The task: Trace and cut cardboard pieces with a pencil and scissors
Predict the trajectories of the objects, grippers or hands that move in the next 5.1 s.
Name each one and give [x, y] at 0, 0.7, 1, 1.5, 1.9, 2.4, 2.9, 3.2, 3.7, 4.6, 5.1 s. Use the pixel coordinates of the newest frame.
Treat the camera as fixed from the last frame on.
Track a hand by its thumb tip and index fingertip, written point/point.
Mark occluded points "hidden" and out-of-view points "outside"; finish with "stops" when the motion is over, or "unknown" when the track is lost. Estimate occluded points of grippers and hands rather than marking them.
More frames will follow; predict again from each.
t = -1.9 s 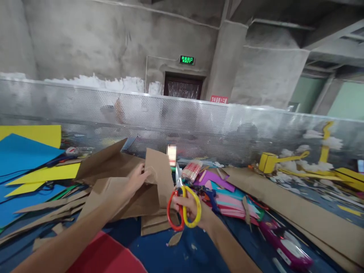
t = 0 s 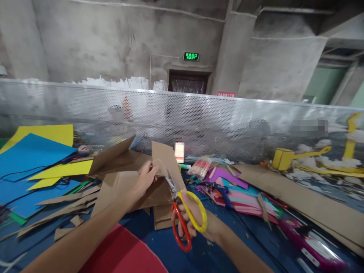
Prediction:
red foam sheet: [125, 253] [125, 253] [125, 253] [125, 253] [125, 253] [125, 253] [125, 253] outside [131, 245] [119, 218] [119, 219]
narrow red foam strip: hidden hidden hidden hidden hidden hidden hidden hidden outside [166, 243] [168, 247]
left hand: [159, 167]/[158, 168] [161, 169]/[161, 168] [161, 169]/[160, 169] [160, 169]/[160, 170] [160, 169]/[160, 170] [160, 169]/[157, 169] [170, 272]/[181, 249] outside [159, 223]/[155, 222] [162, 199]/[165, 193] [158, 193]/[160, 194]

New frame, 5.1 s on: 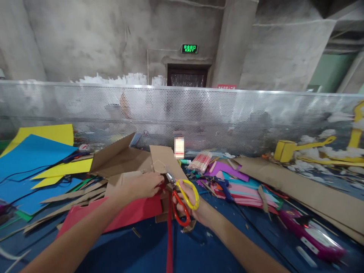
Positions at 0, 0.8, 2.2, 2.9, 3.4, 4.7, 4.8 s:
scissors with red and yellow handles: [180, 194] [181, 194] [185, 201] [182, 198] stops
red foam sheet: [119, 213] [119, 219] [131, 229] [136, 228] [129, 214] [135, 213] [135, 213]
narrow red foam strip: [169, 239] [170, 234] [163, 229] [161, 227] [159, 229] [96, 176] [89, 178]
left hand: [159, 188]/[160, 189] [165, 196]/[163, 192] [173, 192]/[177, 192] [161, 198]/[171, 201] [158, 196]/[168, 199] [77, 152]/[77, 153] [67, 150]/[71, 150]
right hand: [181, 179]/[176, 202] [178, 181]/[176, 197] [173, 201]/[173, 192] [174, 201]/[173, 191] [174, 198]/[173, 189] stops

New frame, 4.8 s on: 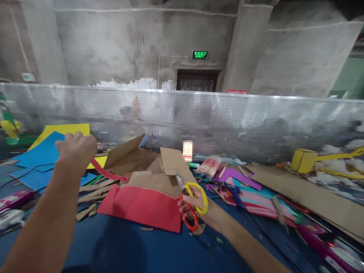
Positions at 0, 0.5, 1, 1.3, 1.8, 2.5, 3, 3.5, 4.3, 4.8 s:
L-shaped brown cardboard piece: [162, 180] [162, 181] [166, 181] [167, 182] [167, 182] [167, 176] [170, 171] [169, 172] stops
narrow red foam strip: [105, 173] [88, 191] stops
left hand: [87, 146]/[90, 147] [163, 165]/[162, 157] [170, 167]/[170, 169] [170, 168]/[169, 173] [171, 168]/[170, 173] [172, 164]/[170, 169] [172, 160]/[173, 162] [172, 161]/[173, 163] [170, 162]/[173, 162] [173, 163]/[175, 163]
right hand: [183, 197]/[183, 193] [183, 194]/[183, 200] [189, 184]/[186, 205] [189, 184]/[186, 207] [186, 185]/[181, 194] [187, 183]/[184, 202] [187, 185]/[187, 203] [187, 185]/[188, 209] [186, 186]/[186, 209] [190, 184]/[190, 209]

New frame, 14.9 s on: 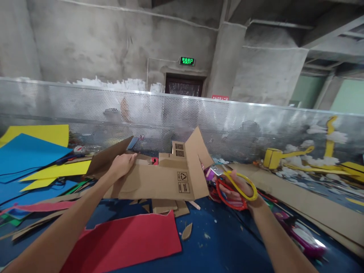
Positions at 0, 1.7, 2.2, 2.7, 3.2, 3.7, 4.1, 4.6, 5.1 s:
scissors with red and yellow handles: hidden [223, 174] [225, 171] [222, 172] [219, 173] [226, 178] [223, 169] [216, 173] [205, 194]
L-shaped brown cardboard piece: [173, 176] [186, 190] [199, 189] [200, 189] [189, 177] [184, 165] [187, 164] [184, 165] [182, 162]
left hand: [136, 155]/[133, 163] [167, 184]/[160, 191] [152, 162]/[153, 165] [151, 160]/[163, 173] [146, 164]/[150, 163] [144, 162]/[147, 159] [156, 170]/[158, 169] [155, 171]/[156, 170] [155, 171]/[154, 170]

